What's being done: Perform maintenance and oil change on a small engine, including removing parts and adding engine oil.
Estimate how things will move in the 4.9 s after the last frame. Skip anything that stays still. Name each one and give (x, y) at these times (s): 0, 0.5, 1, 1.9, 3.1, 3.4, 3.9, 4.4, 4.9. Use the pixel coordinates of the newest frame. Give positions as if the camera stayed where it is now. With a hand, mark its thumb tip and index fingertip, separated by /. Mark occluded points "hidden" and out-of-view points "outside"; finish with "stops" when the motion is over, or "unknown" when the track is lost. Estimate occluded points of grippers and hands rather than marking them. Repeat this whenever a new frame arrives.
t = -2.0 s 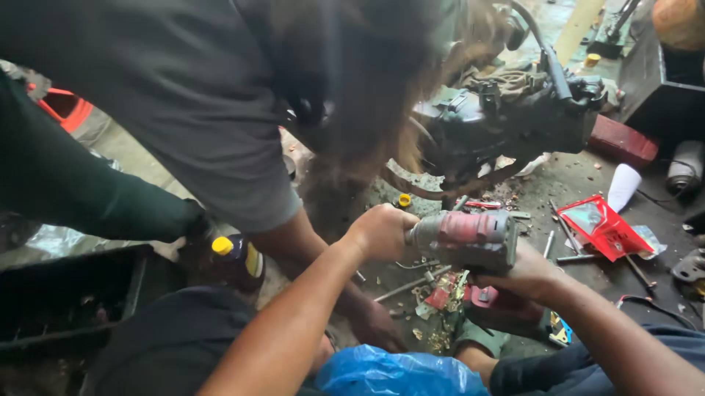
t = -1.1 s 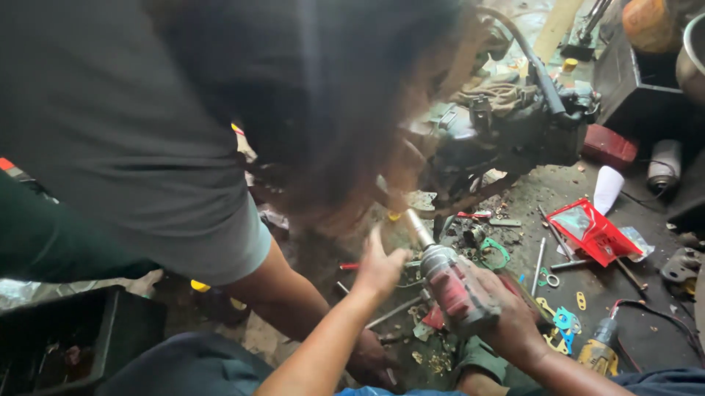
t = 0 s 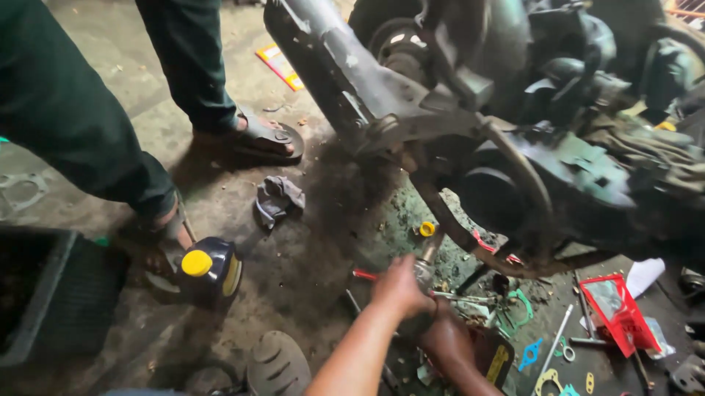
red and grey cordless impact wrench: (427, 308) (432, 283) (432, 290) (440, 283) (428, 300) (379, 305) (305, 269) (312, 260) (397, 144)
long steel socket: (433, 246) hidden hidden hidden hidden (402, 244) (298, 207) (312, 215) (312, 215)
grey cloth rag: (279, 199) (279, 199) (279, 199) (279, 199) (279, 199) (279, 199) (253, 217) (259, 203) (155, 362)
left hand: (437, 309)/(410, 257) (435, 285)/(425, 241) (446, 272)/(436, 236) (453, 266)/(447, 236) (444, 274)/(443, 261) (387, 288)/(385, 260) (278, 215)/(265, 204) (258, 181)/(244, 184) (275, 240)/(260, 223)
right hand: (420, 331)/(433, 296) (413, 312)/(438, 288) (420, 310)/(448, 293) (428, 299)/(435, 283) (426, 321)/(441, 287) (384, 335)/(398, 298) (334, 280)/(321, 266) (317, 275)/(317, 258) (393, 190)/(371, 172)

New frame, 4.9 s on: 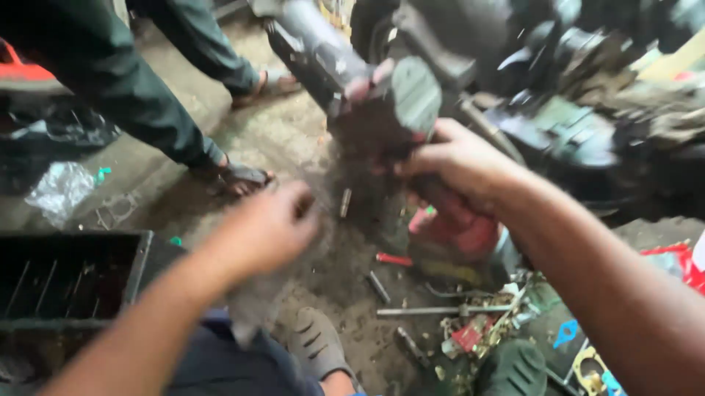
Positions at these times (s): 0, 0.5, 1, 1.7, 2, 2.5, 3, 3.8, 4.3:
red and grey cordless impact wrench: (402, 132) (473, 61) (510, 4) hidden hidden hidden hidden hidden hidden
grey cloth rag: (259, 297) (424, 336) (470, 275) (596, 366) (559, 366) (534, 354) (429, 159) hidden hidden
left hand: (321, 220)/(309, 210) (431, 274)/(412, 262) (464, 226)/(441, 216) (479, 311)/(465, 299) (485, 301)/(507, 301) (455, 273)/(504, 285) (425, 153)/(422, 142) (414, 155)/(412, 152) (410, 161)/(407, 151)
right hand: (403, 168)/(385, 157) outside outside (632, 301)/(597, 272) (517, 384)/(486, 339) (515, 394)/(499, 349) (584, 346)/(578, 312) (524, 389)/(494, 352) outside

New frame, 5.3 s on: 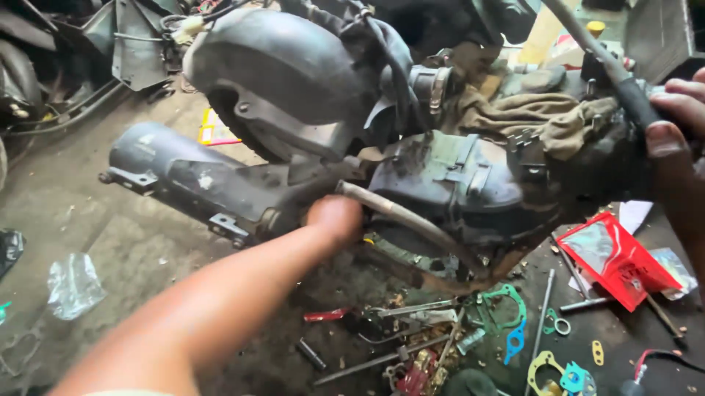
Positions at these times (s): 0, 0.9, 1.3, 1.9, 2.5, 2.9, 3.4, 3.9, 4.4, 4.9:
grey cloth rag: hidden hidden hidden hidden hidden (340, 222) (333, 319) outside outside (377, 386)
left hand: (347, 224)/(344, 220) (363, 213)/(349, 219) (353, 213)/(334, 214) (346, 214)/(332, 210) (347, 212)/(326, 216) (324, 255)/(312, 243) (307, 251)/(302, 241) (365, 211)/(368, 228) (350, 218)/(343, 231) (341, 225)/(337, 236)

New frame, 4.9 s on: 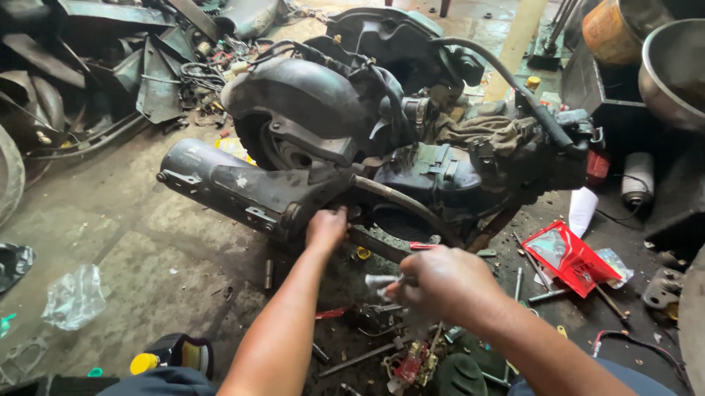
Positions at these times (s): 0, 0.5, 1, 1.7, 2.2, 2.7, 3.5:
grey cloth rag: (391, 289) (406, 282) (362, 222) (417, 236) (413, 229) (301, 286) (342, 364)
black oil dipstick cap: hidden hidden hidden (407, 123) (414, 134) (420, 143) (420, 143)
left hand: (348, 205)/(343, 219) (333, 206)/(323, 217) (320, 234)/(322, 257) (369, 136)/(377, 142) (378, 183)/(388, 191) (297, 249)/(308, 247) (346, 363)/(332, 325)
right hand: (388, 295)/(412, 291) (409, 279)/(423, 270) (370, 254)/(369, 231) (425, 242)/(438, 241) (417, 231)/(410, 214) (347, 307)/(338, 287) (377, 371)/(390, 362)

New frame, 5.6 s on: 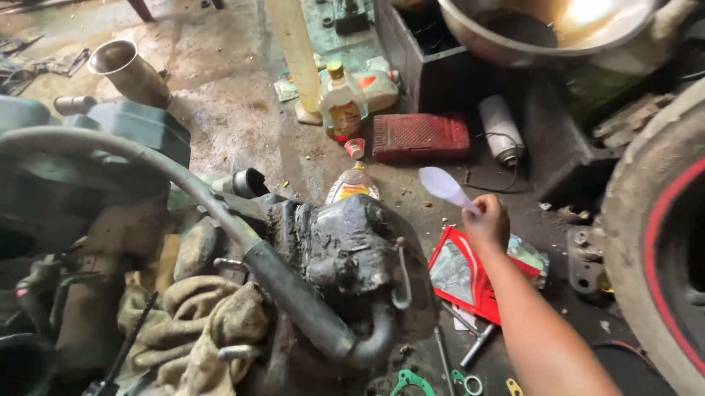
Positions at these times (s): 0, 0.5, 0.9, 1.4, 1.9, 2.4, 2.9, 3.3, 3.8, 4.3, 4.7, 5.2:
white paper funnel: (446, 187) (504, 247) hidden hidden hidden hidden outside outside outside outside hidden hidden
right hand: (466, 212)/(476, 211) (416, 249)/(458, 210) unknown

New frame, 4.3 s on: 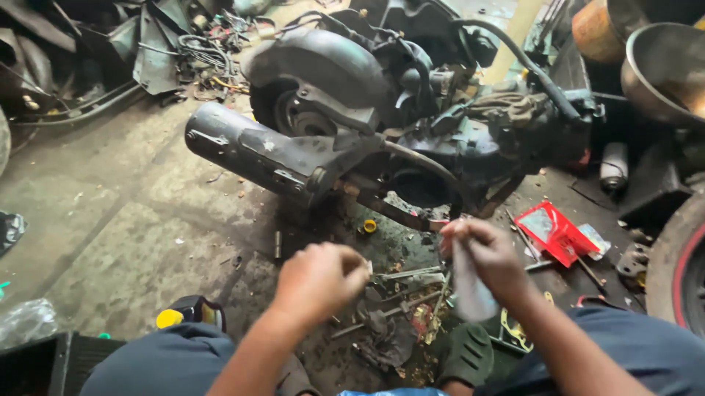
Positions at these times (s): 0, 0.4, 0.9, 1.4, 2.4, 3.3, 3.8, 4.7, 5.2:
white paper funnel: (470, 284) (402, 305) (410, 268) (409, 266) (366, 282) (372, 219) (380, 207) stops
left hand: (370, 257)/(363, 254) (421, 303)/(424, 283) (420, 280)/(417, 256) (415, 277)/(410, 249) (402, 265)/(394, 244) (382, 205)/(388, 213) (376, 172)/(398, 201) (369, 185)/(389, 207) (195, 147)/(223, 135)
right hand: (455, 231)/(446, 232) (435, 263)/(410, 269) (424, 266)/(404, 244) (420, 274)/(406, 238) (403, 231)/(393, 230) (413, 235)/(403, 242) (399, 232)/(392, 239) (435, 242)/(427, 247) (496, 234)/(484, 228)

